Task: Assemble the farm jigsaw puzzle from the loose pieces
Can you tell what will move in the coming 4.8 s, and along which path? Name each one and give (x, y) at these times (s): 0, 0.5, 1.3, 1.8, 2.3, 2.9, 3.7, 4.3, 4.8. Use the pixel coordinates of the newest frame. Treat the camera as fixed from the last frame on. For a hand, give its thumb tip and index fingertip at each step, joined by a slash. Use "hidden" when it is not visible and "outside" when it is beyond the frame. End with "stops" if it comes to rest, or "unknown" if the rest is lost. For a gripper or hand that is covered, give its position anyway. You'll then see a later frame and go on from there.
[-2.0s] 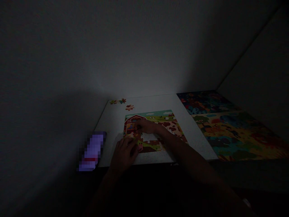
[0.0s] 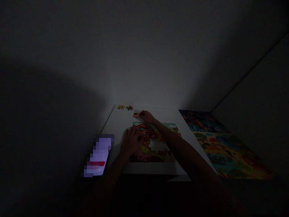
teal and red farmer puzzle piece: (130, 108) (129, 108) (128, 111) (129, 110) (131, 111) (133, 112) (150, 123) (154, 128) (154, 130)
right hand: (138, 116)/(138, 117) (130, 112)/(129, 108) (127, 114)/(129, 111) (127, 116)/(128, 109) (128, 115)/(132, 109) (131, 111)/(133, 109) (149, 124)/(149, 121) (154, 130)/(155, 127) (156, 133)/(153, 127)

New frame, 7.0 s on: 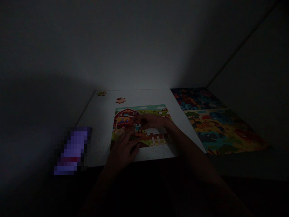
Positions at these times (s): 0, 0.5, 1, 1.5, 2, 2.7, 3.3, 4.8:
left hand: (138, 144)/(141, 139) (137, 144)/(142, 139) (137, 144)/(142, 139) (137, 143)/(142, 137) (138, 143)/(141, 138) (138, 143)/(141, 138) (132, 126)/(135, 124) (106, 97)/(104, 93)
right hand: (141, 129)/(136, 125) (140, 129)/(134, 127) (141, 129)/(136, 128) (140, 125)/(136, 125) (140, 124)/(137, 124) (140, 124)/(139, 124) (157, 105)/(155, 104) (158, 103)/(157, 104)

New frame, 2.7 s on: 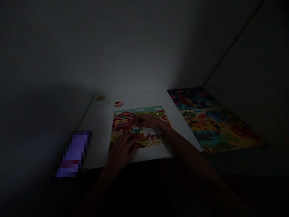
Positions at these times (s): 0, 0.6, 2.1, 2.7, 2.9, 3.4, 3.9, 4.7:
yellow-green puzzle piece: (101, 98) (101, 98) (102, 98) (103, 102) (105, 105) (107, 108) stops
left hand: (135, 144)/(139, 139) (129, 128)/(133, 126) (104, 102)/(103, 98) (104, 106)/(103, 105) (104, 108)/(103, 109) (105, 112)/(105, 112) (111, 109)/(107, 110) (110, 110)/(105, 109)
right hand: (138, 126)/(136, 126) (154, 107)/(152, 106) stops

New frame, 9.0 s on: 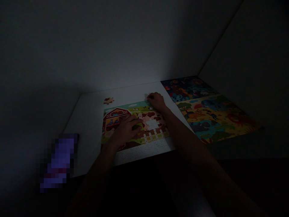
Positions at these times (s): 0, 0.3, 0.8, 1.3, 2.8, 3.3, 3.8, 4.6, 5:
cream and brown cow puzzle piece: (109, 101) (109, 101) (109, 101) (109, 101) (107, 101) (109, 101) (118, 103) (137, 107) (144, 111)
left hand: (140, 127)/(143, 122) (141, 127)/(143, 124) (139, 127)/(143, 124) (120, 123)/(121, 116) (114, 126)/(114, 119) (114, 126)/(114, 119) stops
right hand: (149, 99)/(148, 98) (148, 98)/(148, 98) (149, 99)/(148, 98) (148, 100)/(148, 99) (106, 105)/(107, 101) (106, 104)/(114, 99) unknown

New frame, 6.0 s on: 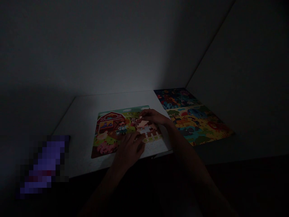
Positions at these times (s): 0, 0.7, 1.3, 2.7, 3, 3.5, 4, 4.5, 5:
right hand: (141, 119)/(140, 118) (144, 124)/(140, 122) (144, 126)/(141, 124) (143, 127)/(141, 125) (143, 127)/(141, 124) (142, 127)/(140, 123) (142, 129)/(141, 126) (142, 129)/(140, 125) (143, 134)/(142, 127)

